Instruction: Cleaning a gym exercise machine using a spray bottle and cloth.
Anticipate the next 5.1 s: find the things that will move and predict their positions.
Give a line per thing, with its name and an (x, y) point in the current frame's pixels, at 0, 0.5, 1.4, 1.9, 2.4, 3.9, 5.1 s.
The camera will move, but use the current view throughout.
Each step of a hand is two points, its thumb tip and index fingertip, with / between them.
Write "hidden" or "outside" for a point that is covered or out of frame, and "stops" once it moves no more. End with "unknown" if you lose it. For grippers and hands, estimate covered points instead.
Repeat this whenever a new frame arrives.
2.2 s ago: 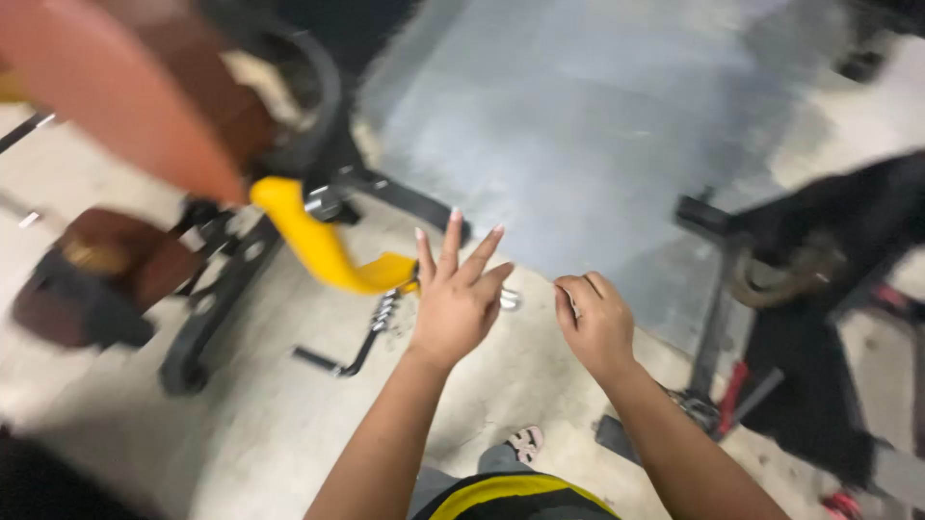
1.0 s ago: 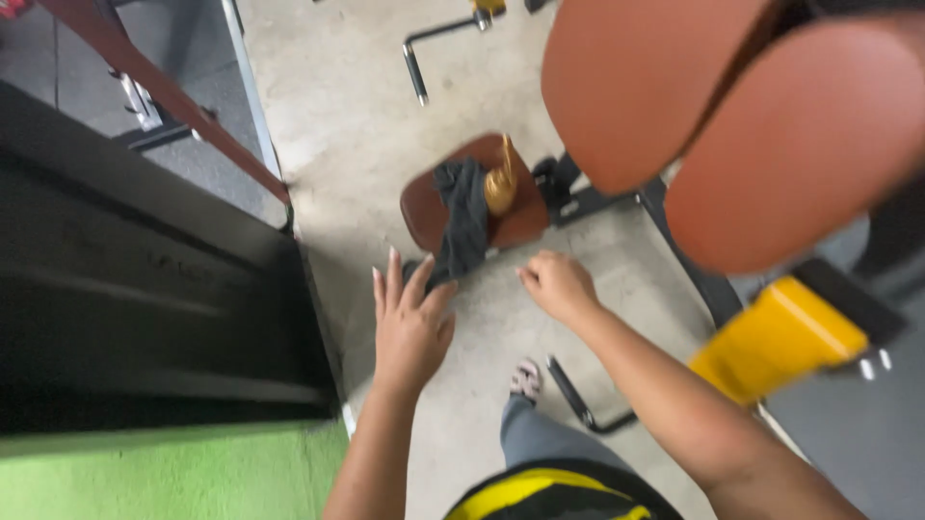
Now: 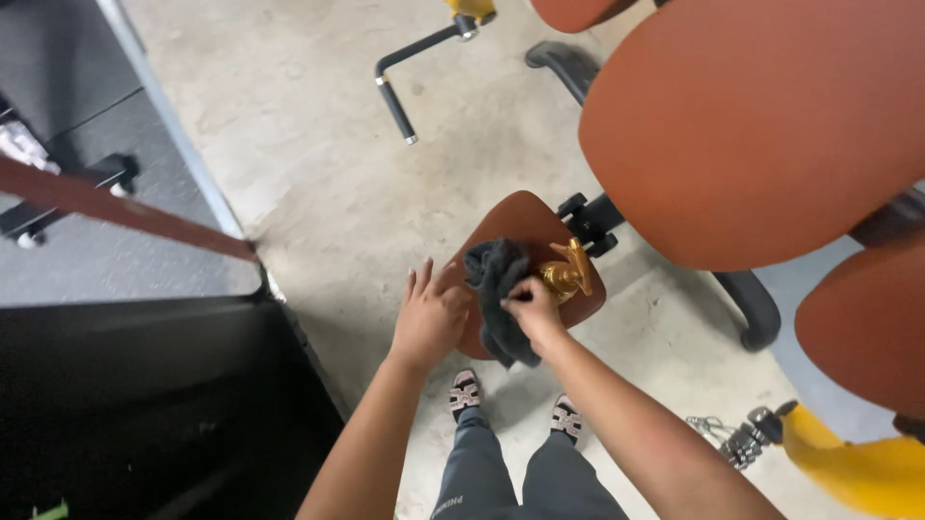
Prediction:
dark gray cloth: (500, 296) (454, 237) (572, 319) (609, 298) (607, 291) (594, 348) (380, 114)
gold spray bottle: (565, 273) (546, 271) (512, 268) (516, 262) (486, 279) (642, 241) (470, 94)
left hand: (462, 313)/(465, 298) (454, 260)/(458, 232) (507, 291)/(498, 258) (533, 279)/(502, 218) (491, 283)/(504, 262) (671, 222)/(733, 177) (475, 47)/(480, 43)
right hand: (502, 303)/(511, 294) (474, 266)/(498, 239) (601, 357)/(598, 357) (682, 329)/(651, 310) (603, 339)/(620, 290) (661, 250)/(628, 234) (507, 130)/(468, 116)

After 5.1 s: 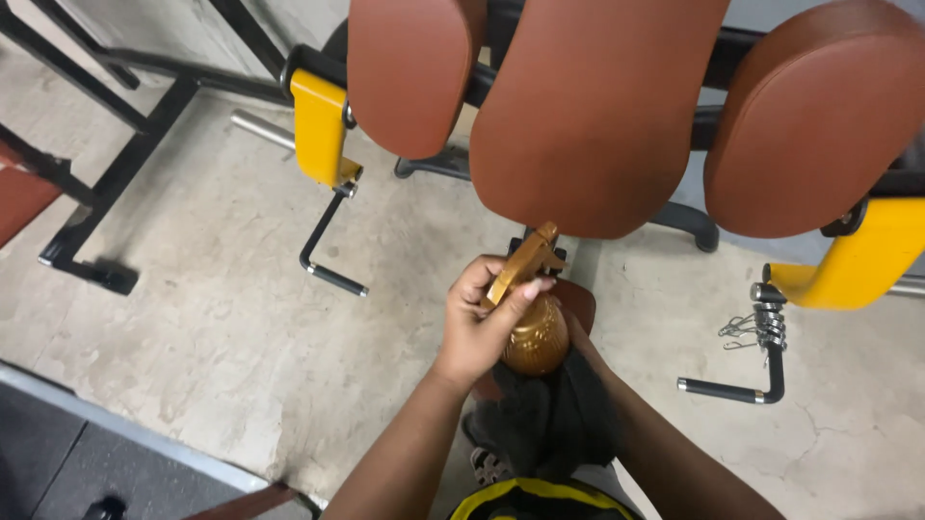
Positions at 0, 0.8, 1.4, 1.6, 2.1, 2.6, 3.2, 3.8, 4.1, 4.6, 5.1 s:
dark gray cloth: (549, 422) (514, 401) (583, 225) (694, 33) (684, 25) outside outside outside outside outside outside
gold spray bottle: (530, 311) (450, 302) (481, 211) (518, 160) (601, 16) outside outside outside outside outside outside
left hand: (530, 287)/(524, 278) (464, 299)/(479, 247) (490, 189)/(485, 145) (526, 139)/(528, 89) outside outside outside outside outside outside outside
right hand: (552, 299)/(506, 308) (505, 309)/(476, 313) (612, 199)/(599, 181) (681, 49)/outside (666, 84)/(648, 50) (734, 50)/outside outside outside outside outside outside

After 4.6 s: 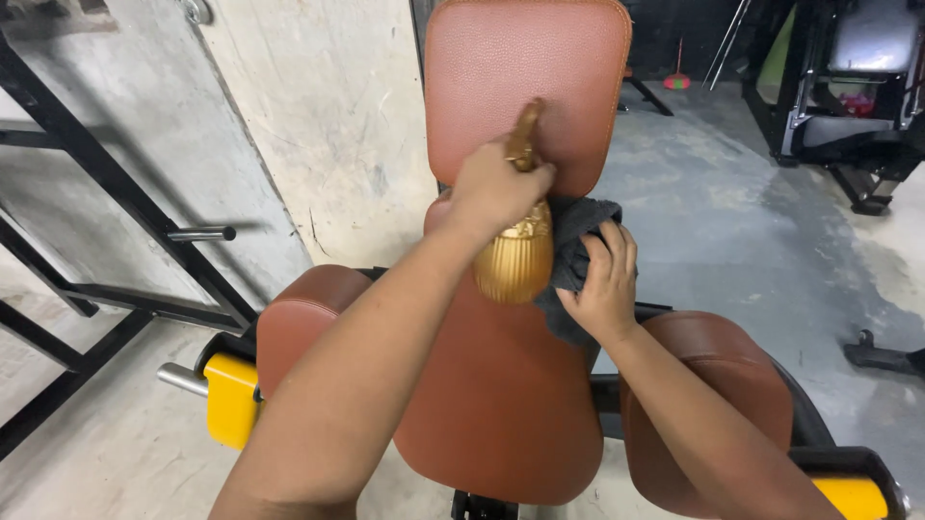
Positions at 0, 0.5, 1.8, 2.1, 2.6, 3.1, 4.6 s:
dark gray cloth: (578, 257) (555, 203) (518, 197) (568, 110) (538, 127) (549, 128) (476, 165)
gold spray bottle: (516, 224) (405, 235) (370, 343) (372, 350) (389, 344) (376, 342) (365, 354)
left hand: (547, 167)/(528, 154) (431, 189)/(423, 157) (391, 305)/(385, 284) (395, 310)/(387, 277) (414, 298)/(404, 273) (403, 294)/(392, 270) (391, 306)/(379, 284)
right hand: (558, 269)/(587, 234) (568, 213)/(590, 161) (530, 214)/(524, 184) (533, 133)/(568, 63) (525, 141)/(530, 65) (550, 174)/(493, 96) (430, 212)/(382, 166)

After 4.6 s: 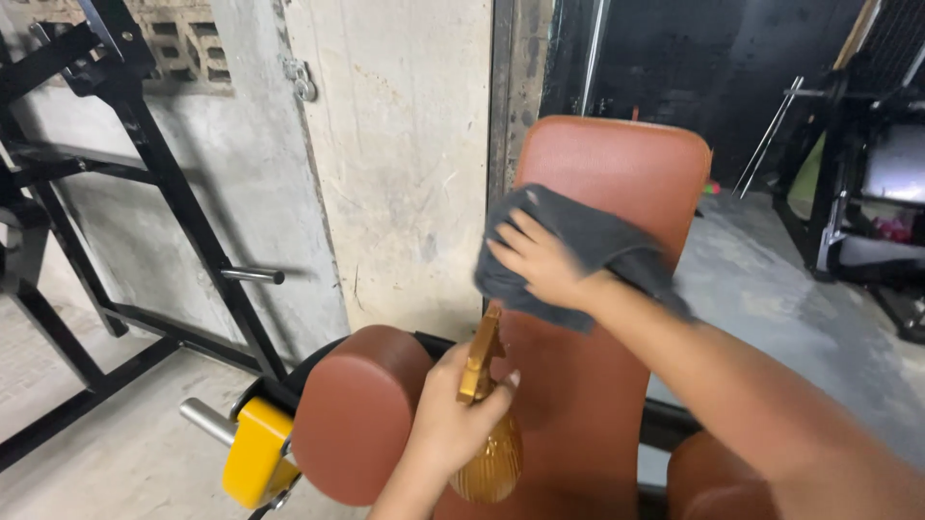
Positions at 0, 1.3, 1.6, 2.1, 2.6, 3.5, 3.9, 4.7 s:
dark gray cloth: (578, 253) (619, 300) (607, 373) (543, 445) (609, 421) (644, 476) (612, 461) (546, 511)
gold spray bottle: (484, 422) (523, 461) (514, 489) outside outside (543, 515) (547, 456) outside
left hand: (514, 377)/(501, 353) (542, 410)/(524, 393) (536, 445)/(519, 406) (510, 512)/(505, 482) outside/(538, 479) (564, 488)/(545, 445) (566, 430)/(543, 402) outside
right hand: (525, 289)/(493, 244) (611, 331)/(644, 281) (570, 393)/(547, 372) (504, 488)/(479, 447) (581, 468)/(579, 416) (648, 514)/(679, 474) (622, 510)/(636, 487) (534, 486)/(522, 456)

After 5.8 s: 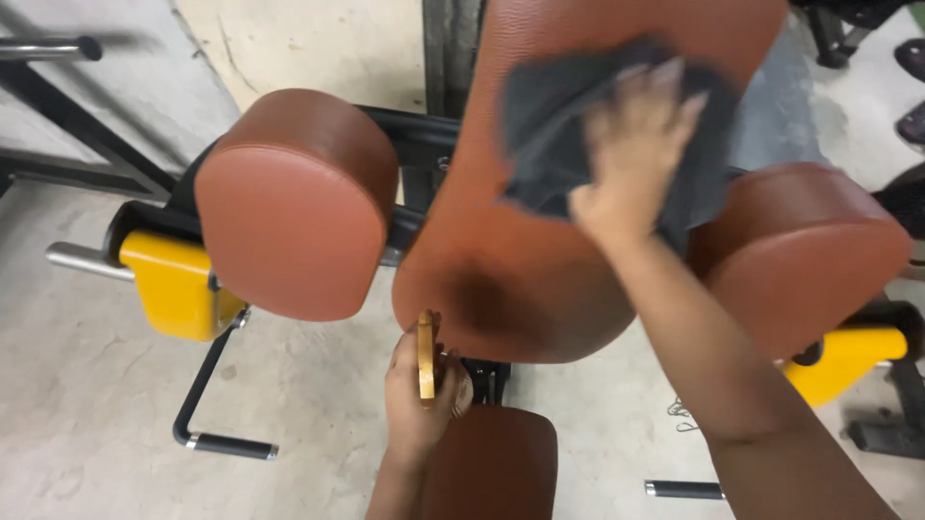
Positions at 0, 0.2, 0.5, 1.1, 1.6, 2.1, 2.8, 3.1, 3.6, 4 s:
dark gray cloth: (600, 137) (594, 221) (540, 327) (521, 309) (456, 377) (555, 375) (536, 366) (617, 266) (486, 315) (547, 352)
gold spray bottle: (438, 371) (459, 370) (468, 367) (403, 431) outside (399, 466) (416, 455) (441, 435) (451, 439) (479, 437)
left hand: (449, 354)/(434, 317) (473, 355)/(454, 314) (488, 352)/(466, 317) (415, 414)/(389, 387) (357, 501)/(325, 477) (410, 450)/(384, 422) (424, 439)/(401, 411) (450, 419)/(434, 389) (464, 425)/(445, 393) (487, 422)/(467, 390)
right hand: (586, 168)/(590, 113) (557, 230)/(607, 185) (523, 361)/(500, 334) (481, 307)/(468, 283) (425, 368)/(413, 348) (460, 369)/(453, 354) (524, 343)/(516, 328) (610, 287)/(611, 266) (475, 323)/(455, 297) (517, 362)/(504, 340)

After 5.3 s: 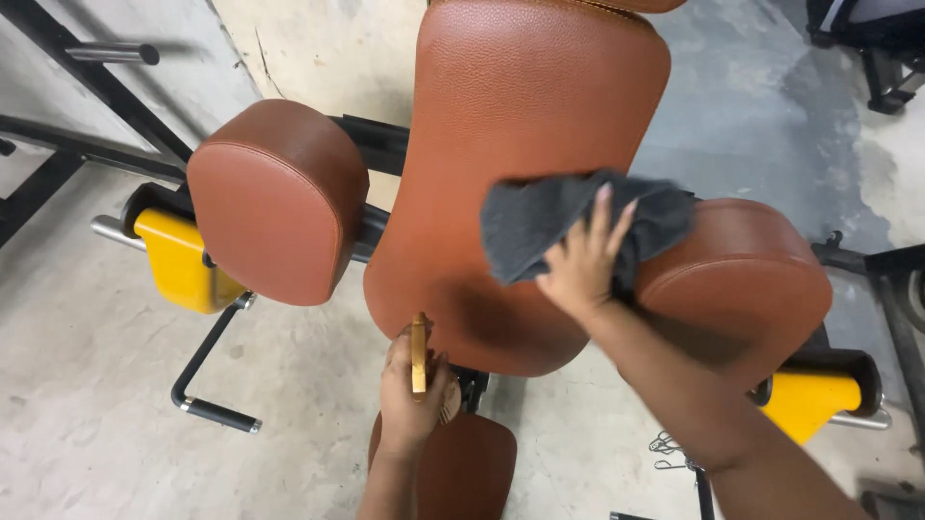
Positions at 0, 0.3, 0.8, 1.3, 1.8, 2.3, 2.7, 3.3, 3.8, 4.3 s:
dark gray cloth: (575, 228) (522, 294) (543, 239) (555, 95) (462, 251) (519, 271) (619, 393) (774, 334) (738, 254) (638, 252)
gold spray bottle: (431, 376) (434, 375) (440, 370) (422, 387) (381, 423) (435, 446) (527, 439) (659, 359) (663, 338) (623, 407)
left hand: (442, 357)/(425, 321) (447, 359)/(431, 322) (454, 355)/(444, 319) (432, 376)/(422, 326) (400, 404)/(377, 366) (452, 422)/(445, 381) (543, 429)/(548, 382) (689, 325)/(672, 313) (679, 303)/(649, 270) (619, 366)/(573, 327)
right hand: (539, 263)/(548, 233) (534, 309)/(514, 284) (546, 281)/(526, 246) (534, 148)/(537, 82) (443, 257)/(409, 244) (538, 295)/(526, 266) (644, 372)/(629, 358) (793, 327)/(793, 303) (699, 289)/(703, 267) (593, 291)/(579, 261)

